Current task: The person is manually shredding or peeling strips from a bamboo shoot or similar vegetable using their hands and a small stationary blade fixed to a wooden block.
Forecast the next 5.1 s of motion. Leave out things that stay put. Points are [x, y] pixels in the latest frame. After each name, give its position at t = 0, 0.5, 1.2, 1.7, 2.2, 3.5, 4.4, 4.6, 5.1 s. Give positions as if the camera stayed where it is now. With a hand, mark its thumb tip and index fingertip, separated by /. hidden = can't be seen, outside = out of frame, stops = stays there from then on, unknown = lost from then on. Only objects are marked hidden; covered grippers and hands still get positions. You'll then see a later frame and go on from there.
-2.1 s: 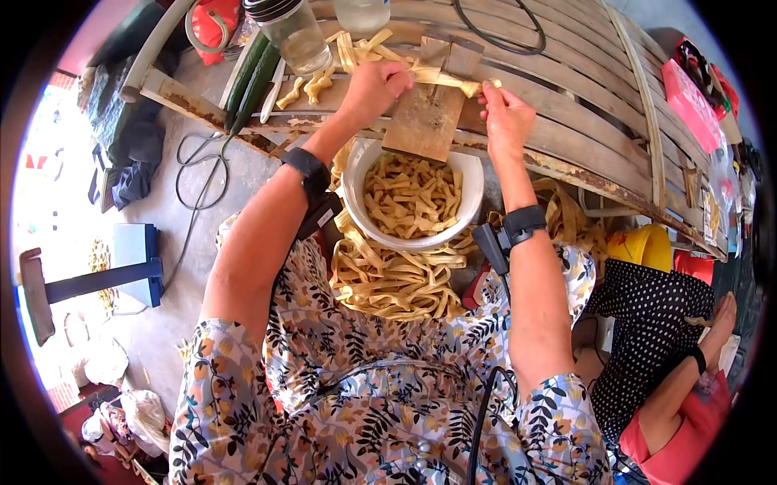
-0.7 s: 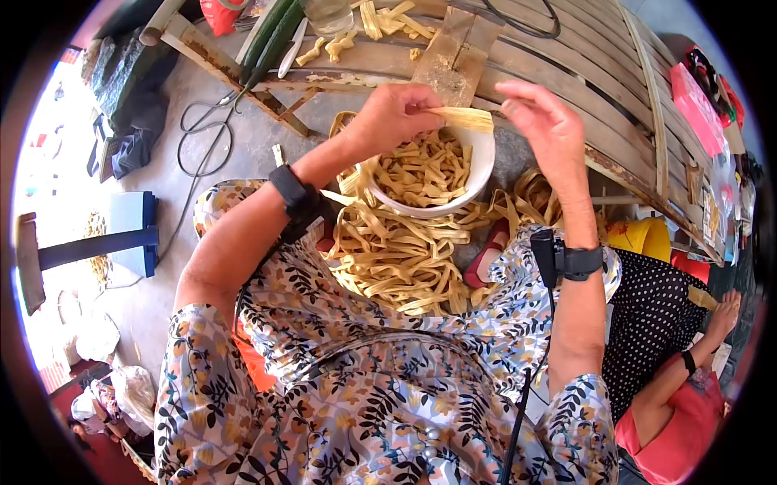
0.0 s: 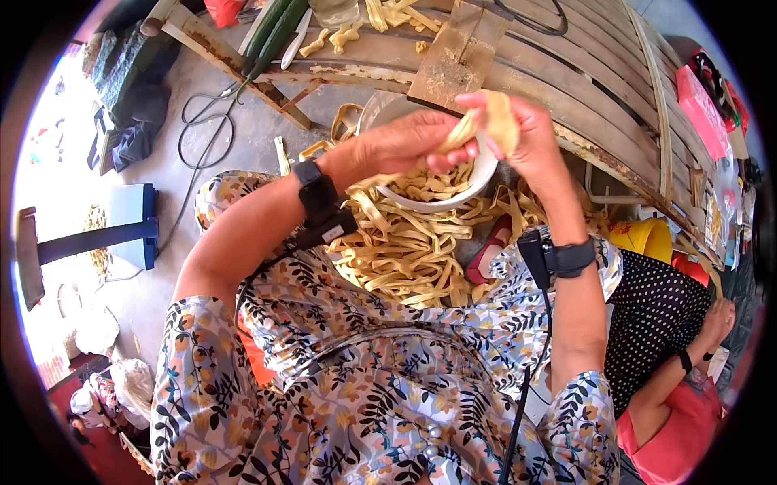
long pale yellow strip: [467, 126] [474, 117] [497, 106] [478, 120] [473, 109] [459, 108] [449, 25] [434, 26] [480, 130]
left hand: [458, 123]/[474, 142] [460, 103]/[465, 109] [476, 104]/[483, 123] [462, 119]/[461, 143] [477, 119]/[469, 131] [457, 114]/[456, 132] [432, 26]/[431, 38] [417, 33]/[420, 42] [468, 133]/[472, 118]
right hand: [478, 117]/[464, 102] [464, 119]/[472, 117] [540, 88]/[533, 82] [500, 99]/[484, 105] [485, 100]/[480, 112] [488, 98]/[480, 97] [509, 38]/[503, 42] [510, 51]/[505, 57] [478, 106]/[474, 110]

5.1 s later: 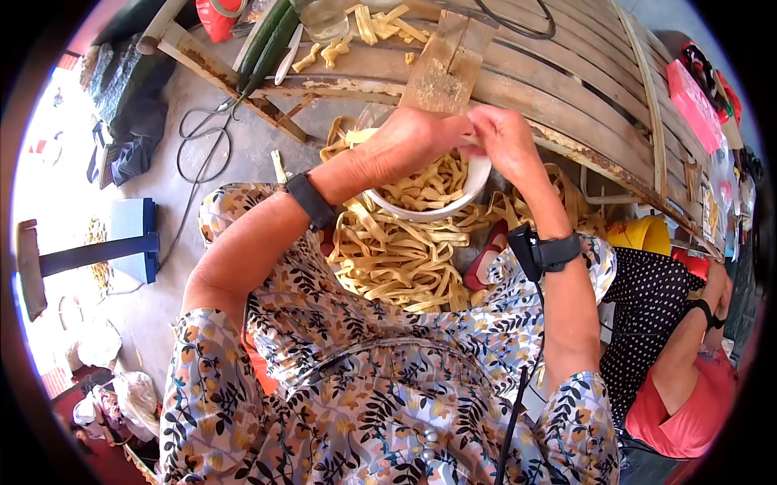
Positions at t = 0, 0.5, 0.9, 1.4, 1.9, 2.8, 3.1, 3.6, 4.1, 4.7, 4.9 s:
long pale yellow strip: [469, 139] [461, 136] [454, 137] [458, 130] [463, 118] [462, 130] [463, 130] [449, 132] [441, 62] [438, 35] [437, 31]
left hand: [457, 143]/[460, 128] [438, 121]/[440, 140] [464, 143]/[477, 154] [456, 117]/[451, 119] [456, 105]/[465, 121] [452, 137]/[447, 147] [451, 134]/[445, 151] [445, 132]/[440, 147] [416, 58]/[414, 73] [420, 26]/[415, 40] [419, 23]/[412, 36]
right hand: [467, 116]/[463, 119] [480, 175]/[448, 177] [449, 139]/[444, 117] [450, 133]/[451, 126] [494, 105]/[493, 102] [466, 117]/[462, 123] [485, 104]/[476, 107] [461, 129]/[457, 121] [497, 61]/[489, 62] [489, 42]/[491, 39] [488, 39]/[489, 36]

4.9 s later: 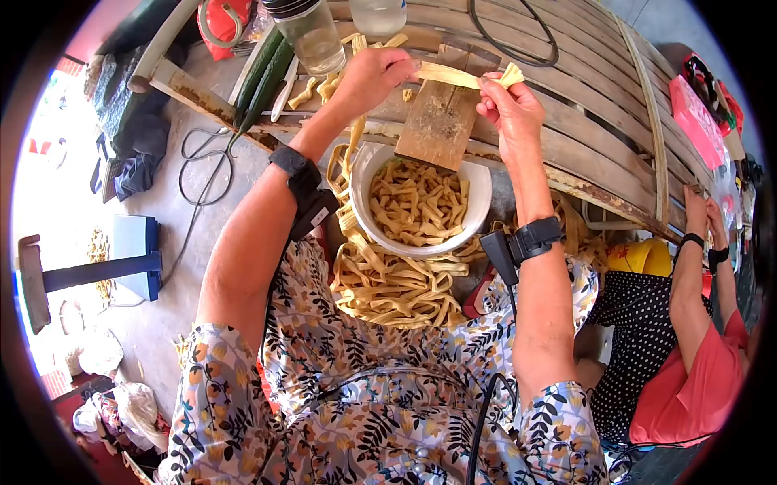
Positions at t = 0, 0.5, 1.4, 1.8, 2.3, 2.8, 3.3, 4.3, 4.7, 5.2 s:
long pale yellow strip: [435, 73] [412, 80] [443, 188] [456, 178] [459, 176] [451, 169] [467, 164] [442, 118] [441, 73] [441, 71]
left hand: [416, 65]/[410, 78] [390, 82]/[398, 95] [419, 181]/[432, 174] [449, 177]/[449, 201] [454, 173]/[461, 180] [453, 174]/[446, 165] [456, 166]/[460, 176] [420, 122]/[419, 136] [420, 73]/[416, 82] [419, 73]/[418, 80]
right hand: [484, 81]/[486, 76] [475, 130]/[476, 124] [467, 195]/[465, 195] [474, 217]/[437, 190] [453, 180]/[462, 161] [447, 177]/[449, 176] [502, 148]/[500, 149] [495, 118]/[491, 120] [487, 79]/[486, 81] [490, 79]/[489, 81]

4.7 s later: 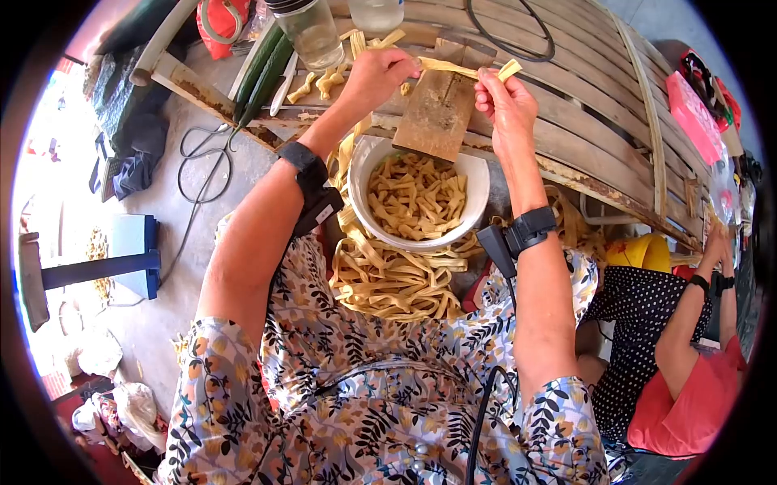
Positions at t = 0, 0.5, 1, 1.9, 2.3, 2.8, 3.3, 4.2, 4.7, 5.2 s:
long pale yellow strip: [437, 65] [438, 64] [410, 69] [443, 168] [447, 178] [457, 161] [465, 158] [455, 163] [443, 123] [436, 69]
left hand: [416, 65]/[413, 75] [415, 66]/[414, 73] [399, 74]/[407, 89] [433, 173]/[426, 170] [443, 181]/[463, 200] [449, 147]/[450, 155] [455, 152]/[460, 167] [445, 163]/[444, 185] [426, 128]/[425, 142] [421, 69]/[418, 80]
right hand: [483, 70]/[483, 73] [487, 71]/[486, 73] [490, 92]/[480, 100] [465, 178]/[464, 179] [439, 178]/[434, 162] [449, 161]/[450, 164] [489, 150]/[483, 144] [459, 164]/[456, 158] [479, 122]/[476, 119] [476, 75]/[475, 74]

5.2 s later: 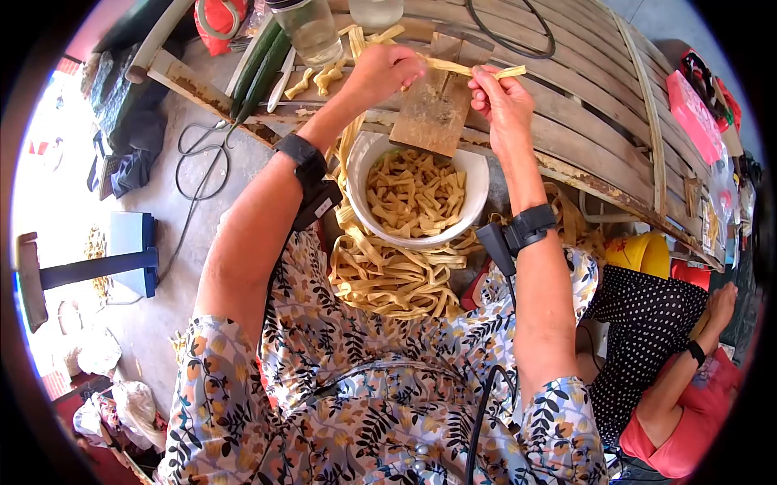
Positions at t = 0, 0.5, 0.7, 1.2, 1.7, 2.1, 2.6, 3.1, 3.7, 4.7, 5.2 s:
long pale yellow strip: [437, 64] [437, 62] [434, 63] [406, 107] [414, 180] [462, 200] [445, 183] [457, 162] [466, 161] [455, 155] [453, 125]
left hand: [422, 64]/[419, 75] [422, 62]/[417, 73] [418, 63]/[414, 73] [411, 105]/[426, 121] [438, 168]/[445, 181] [445, 195]/[451, 188] [444, 179]/[461, 207] [444, 155]/[452, 159] [457, 156]/[464, 173] [435, 148]/[427, 170] [433, 120]/[423, 142]
right hand: [479, 70]/[477, 70] [477, 67]/[475, 67] [473, 72]/[473, 73] [478, 124]/[454, 136] [480, 160]/[472, 150] [450, 186]/[445, 190] [446, 177]/[437, 157] [455, 164]/[457, 162] [507, 144]/[503, 134] [490, 149]/[480, 145] [485, 114]/[479, 112]

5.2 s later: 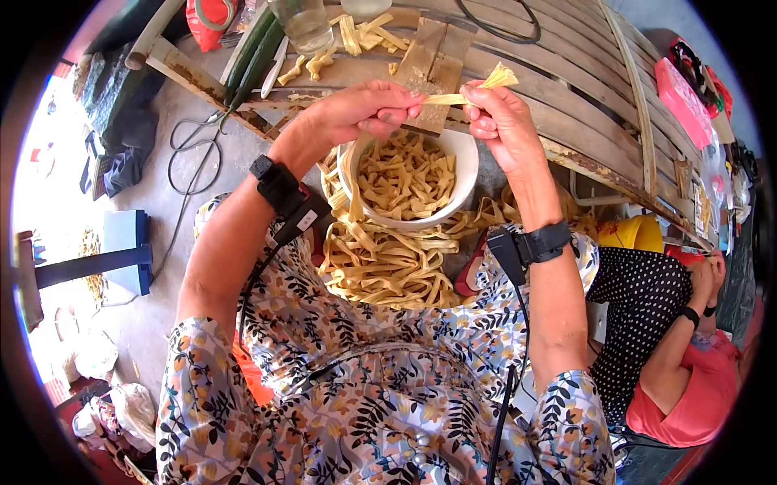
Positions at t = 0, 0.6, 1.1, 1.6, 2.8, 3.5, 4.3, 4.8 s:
long pale yellow strip: [439, 99] [429, 44] [400, 42] [440, 126] [427, 158] [446, 132] stops
left hand: [420, 94]/[411, 116] [412, 41]/[408, 51] [395, 54]/[401, 62] [431, 133]/[436, 127] [440, 154]/[455, 174] [444, 137]/[434, 133] [423, 130]/[422, 152] [425, 128]/[423, 151]
right hand: [471, 89]/[465, 87] [466, 46]/[465, 48] [470, 67]/[461, 77] [469, 127]/[465, 121] [425, 152]/[422, 133] [440, 141]/[443, 144] [476, 121]/[469, 111] [466, 129]/[457, 121]

